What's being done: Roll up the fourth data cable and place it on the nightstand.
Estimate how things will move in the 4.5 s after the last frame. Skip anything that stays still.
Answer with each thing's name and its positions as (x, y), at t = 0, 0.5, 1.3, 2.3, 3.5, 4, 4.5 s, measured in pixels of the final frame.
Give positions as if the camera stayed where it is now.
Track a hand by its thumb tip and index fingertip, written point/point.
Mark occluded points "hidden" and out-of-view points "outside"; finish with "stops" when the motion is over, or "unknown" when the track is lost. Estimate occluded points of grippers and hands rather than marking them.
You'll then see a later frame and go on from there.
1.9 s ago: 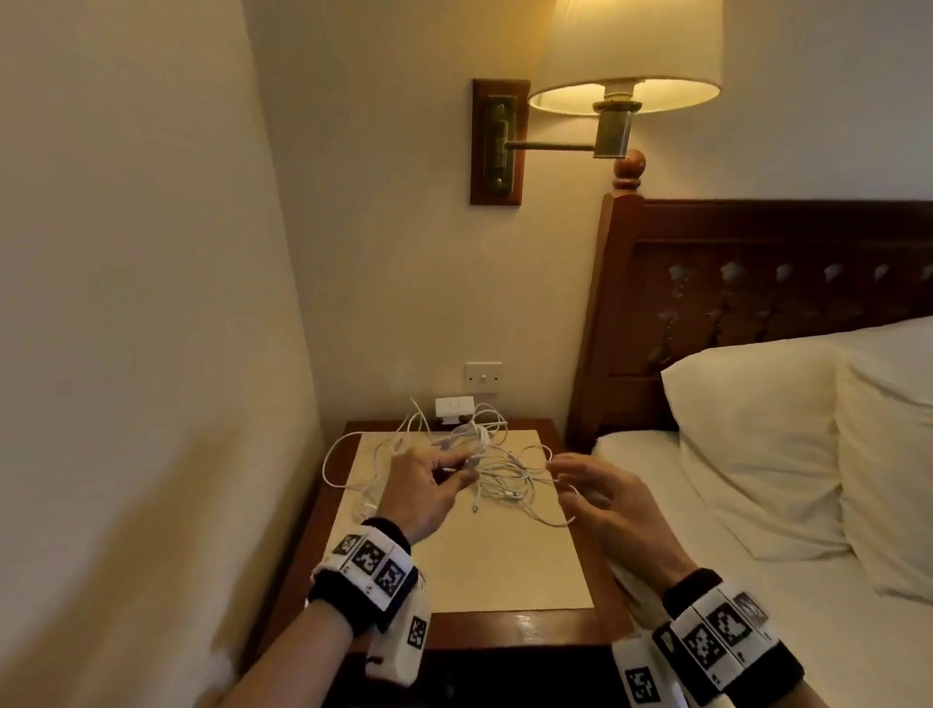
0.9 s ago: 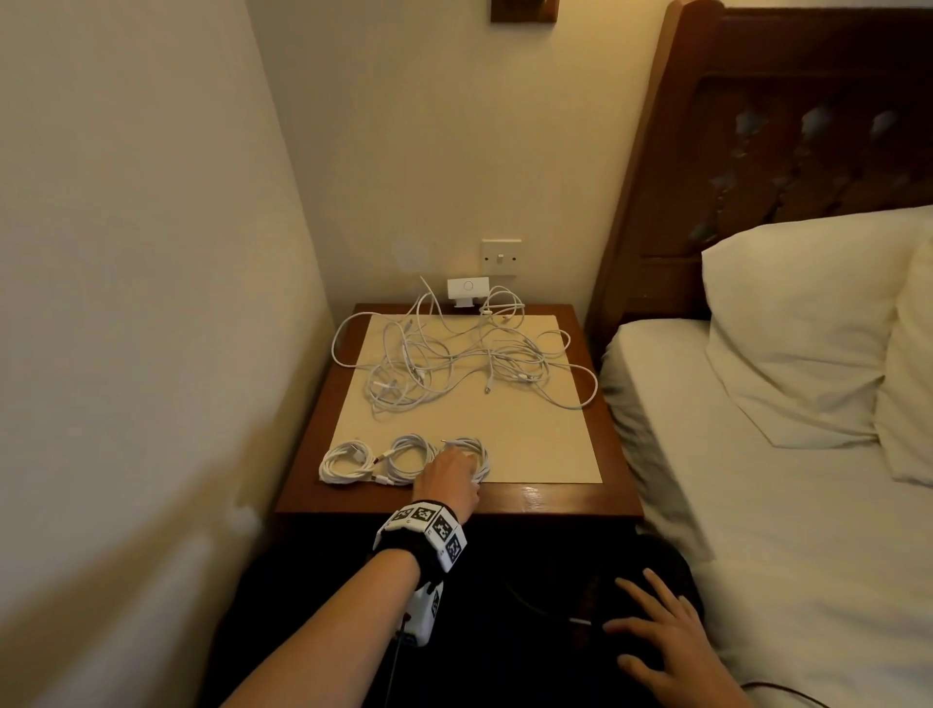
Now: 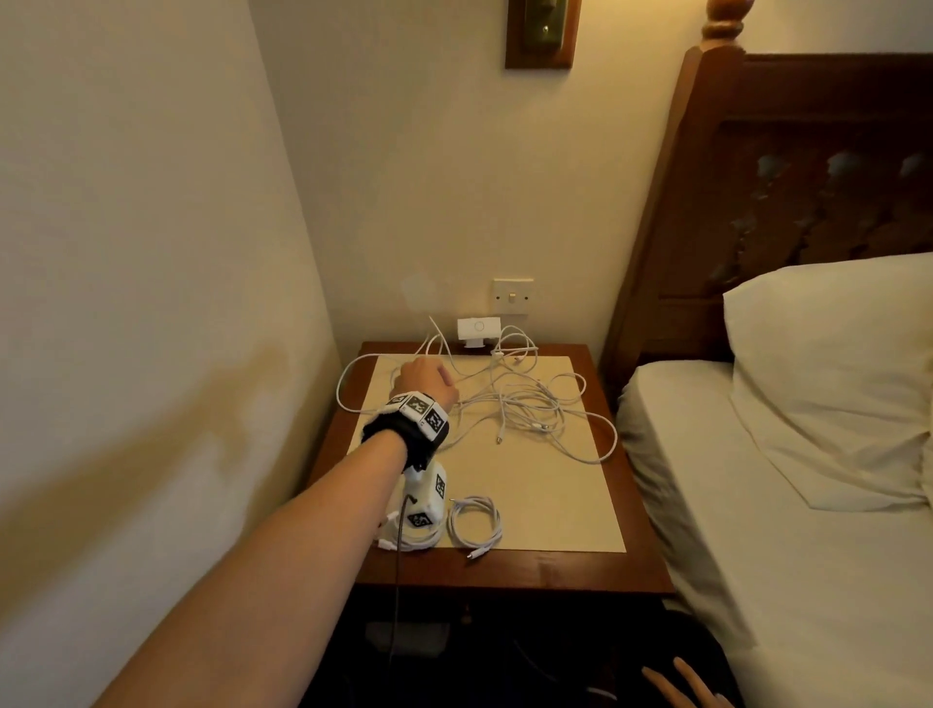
white data cable: hidden hidden hidden (454, 111) (457, 56) (484, 108) (587, 22)

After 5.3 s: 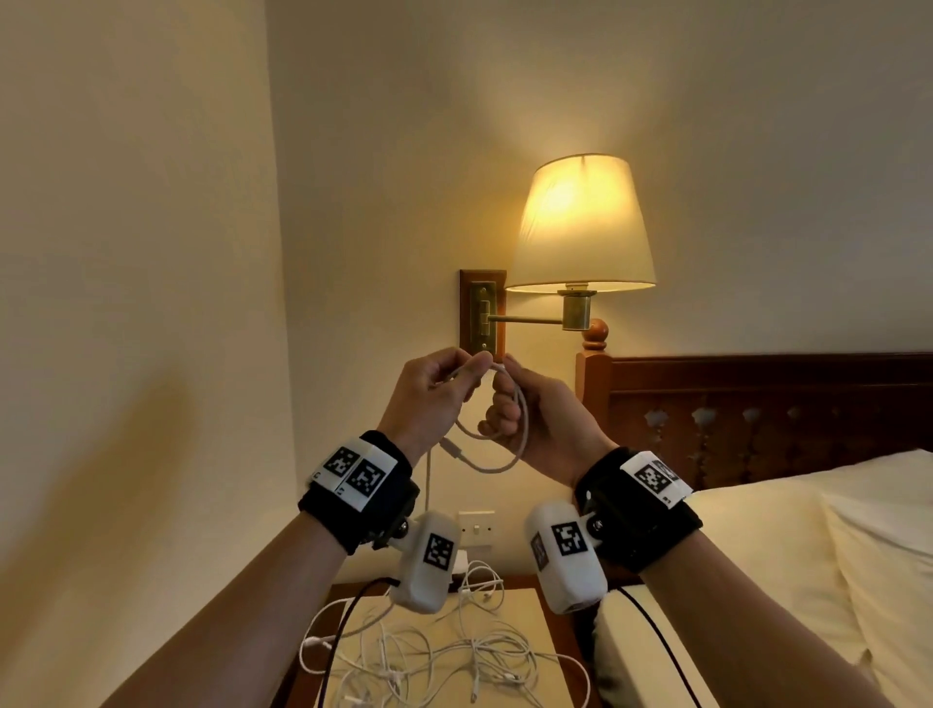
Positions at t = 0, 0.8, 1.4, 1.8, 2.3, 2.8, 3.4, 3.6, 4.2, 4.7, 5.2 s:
white data cable: (485, 419) (519, 392) (501, 428) (484, 436) (523, 398) (510, 423) (495, 451) (481, 456) (512, 434) (497, 458) (517, 428)
left hand: (486, 355)/(483, 382) (400, 454)/(404, 476) (498, 392)/(495, 417) (471, 381)/(463, 401) (410, 434)/(405, 461) (524, 461)/(502, 503) (466, 414)/(480, 437) (467, 396)/(474, 427) (444, 486)/(457, 486) (475, 409)/(495, 436) (422, 452)/(434, 466)
right hand: (506, 359)/(501, 390) (560, 360)/(554, 368) (498, 384)/(477, 407) (498, 390)/(483, 410) (549, 355)/(541, 368) (508, 380)/(492, 401) (492, 400)/(488, 432) (492, 405)/(491, 428) (529, 388)/(527, 404) (490, 405)/(495, 431) (530, 385)/(530, 401)

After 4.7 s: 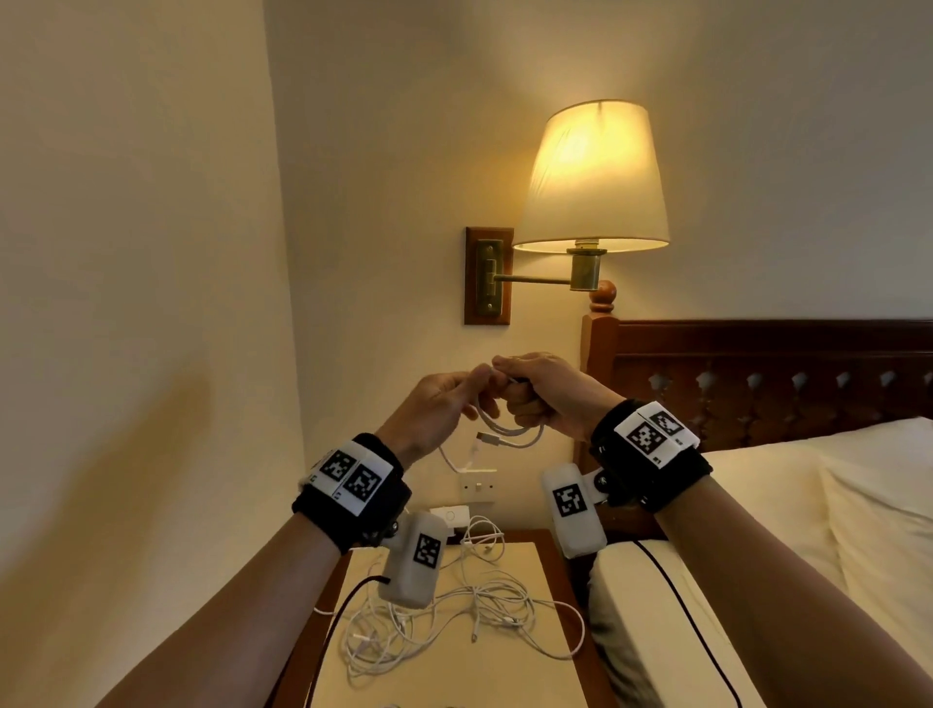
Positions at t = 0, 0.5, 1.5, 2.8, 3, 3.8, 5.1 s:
white data cable: (504, 410) (524, 383) (485, 382) (482, 373) (484, 367) (484, 399) (455, 398)
left hand: (483, 361)/(502, 389) (428, 405)/(441, 419) (489, 375)/(491, 367) (479, 354)/(471, 406) (506, 413)/(497, 442) (470, 350)/(480, 384) (423, 365)/(433, 404)
right hand: (498, 359)/(503, 384) (539, 339)/(539, 354) (503, 340)/(498, 359) (505, 328)/(499, 352) (512, 320)/(503, 343) (497, 348)/(495, 375) (469, 392)/(479, 394)

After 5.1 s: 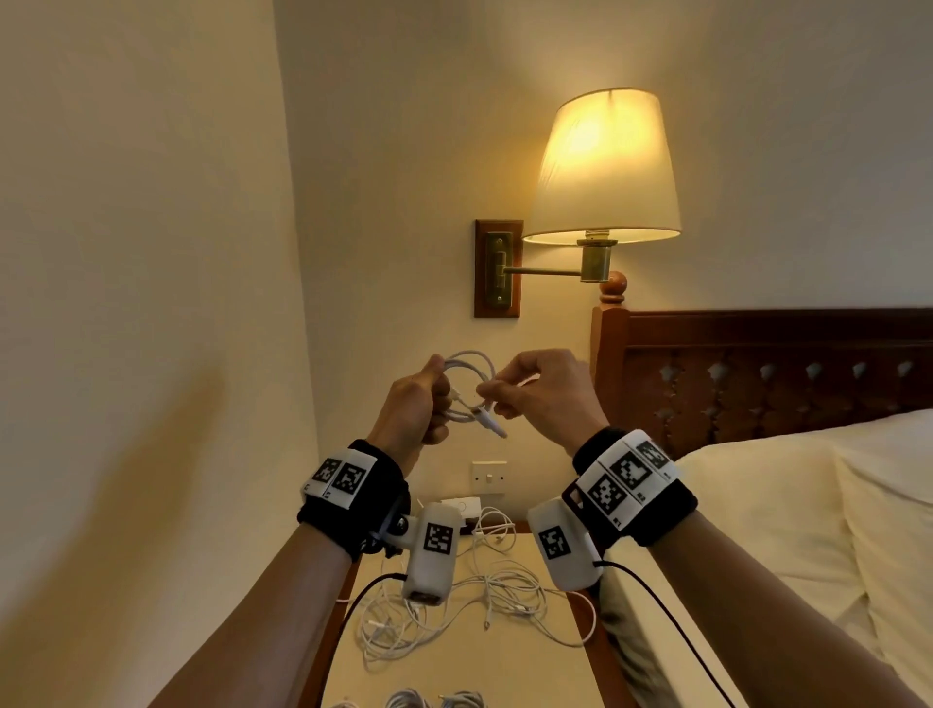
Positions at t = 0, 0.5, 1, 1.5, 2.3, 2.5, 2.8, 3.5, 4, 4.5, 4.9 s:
white data cable: (468, 388) (468, 370) (467, 369) (452, 365) (490, 380) (485, 378) (484, 373) (492, 374) stops
left hand: (436, 356)/(446, 394) (430, 349)/(437, 374) (429, 343)/(442, 373) (415, 341)/(436, 361) (460, 343)/(476, 369) (457, 339)/(477, 357) (457, 332)/(469, 351) (463, 370)/(467, 374) (458, 364)/(464, 357) (484, 373)/(468, 379) (476, 371)/(448, 369)
right hand: (482, 382)/(491, 384) (484, 402)/(489, 365) (461, 424)/(486, 380) (525, 369)/(518, 355) (509, 369)/(493, 365) (514, 344)/(487, 351) (500, 362)/(491, 344) (512, 372)/(509, 354) (513, 372)/(510, 358) (513, 374)/(514, 356) (511, 364)/(514, 347)

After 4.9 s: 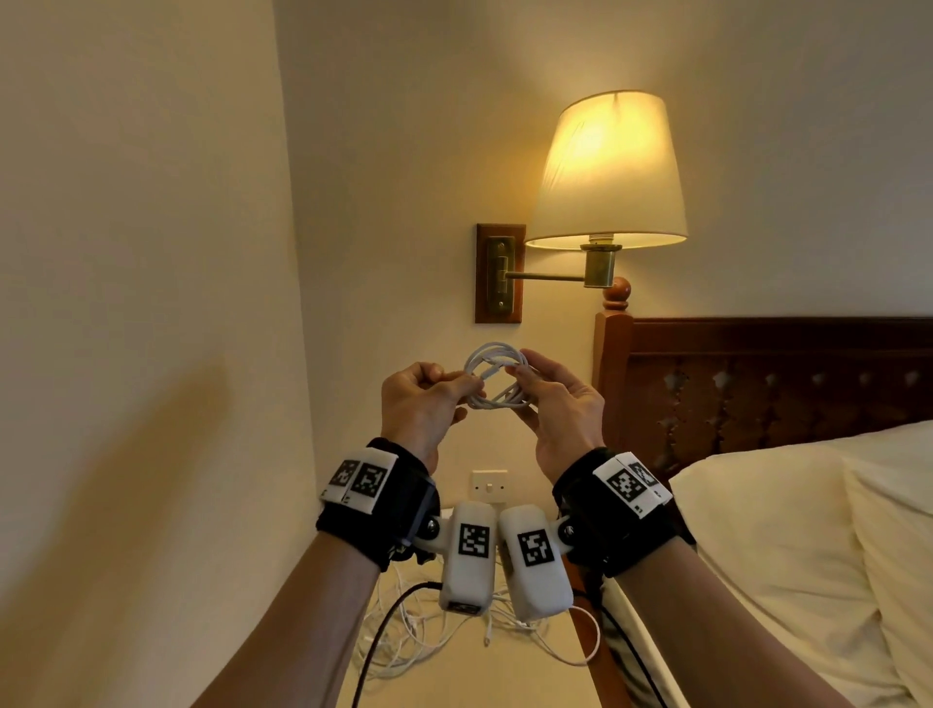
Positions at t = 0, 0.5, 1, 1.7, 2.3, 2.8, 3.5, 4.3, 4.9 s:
white data cable: (496, 377) (478, 380) (480, 380) (479, 403) (470, 411) (485, 414) (489, 408) (476, 405) (497, 390)
left hand: (478, 378)/(449, 376) (456, 369)/(454, 358) (454, 366)/(462, 347) (487, 389)/(475, 362) (470, 370)/(460, 359) (451, 386)/(468, 386) (460, 399)/(479, 403) (464, 403)/(455, 394) (465, 372)/(485, 380)
right hand: (515, 372)/(518, 353) (500, 375)/(502, 355) (503, 375)/(502, 369) (497, 396)/(493, 388) (484, 407)/(492, 398) (502, 414)/(498, 396) (509, 408)/(499, 393) (492, 412)/(490, 395) (522, 395)/(512, 386)

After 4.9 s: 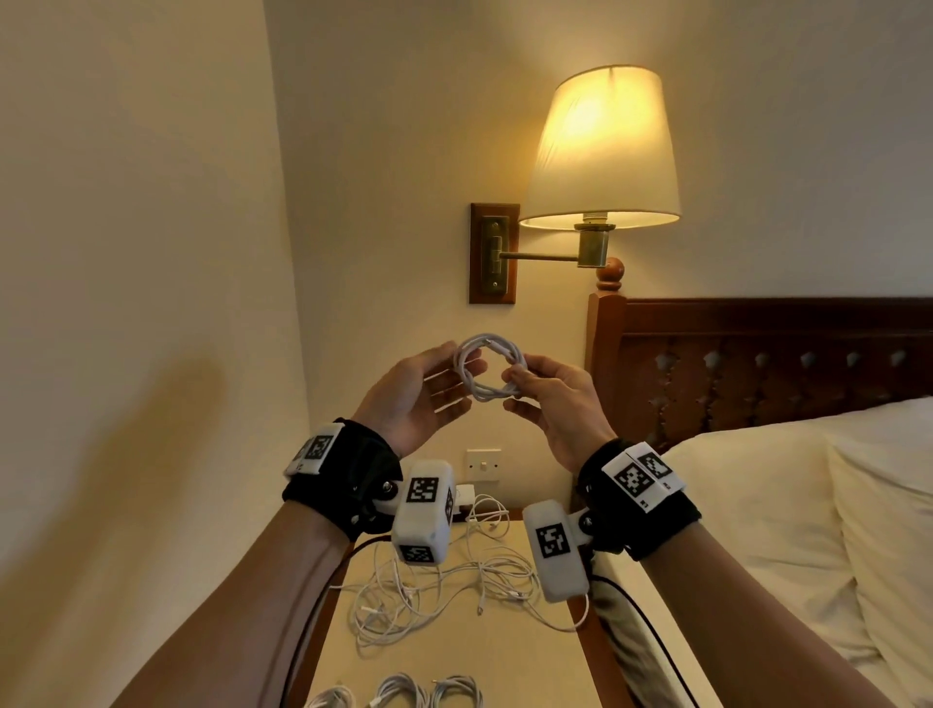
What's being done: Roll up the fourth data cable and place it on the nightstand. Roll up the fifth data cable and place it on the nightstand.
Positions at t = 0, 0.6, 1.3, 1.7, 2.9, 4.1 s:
white data cable: (490, 366) (480, 380) (488, 385) (491, 423) outside outside
left hand: (457, 347)/(477, 356) (444, 358)/(443, 350) (468, 371)/(476, 380) (472, 424)/(468, 427) (513, 705)/outside (437, 545)/(434, 553)
right hand: (514, 370)/(504, 362) (501, 385)/(485, 375) (509, 390)/(495, 383) (515, 423)/(505, 422) outside (527, 607)/(529, 619)

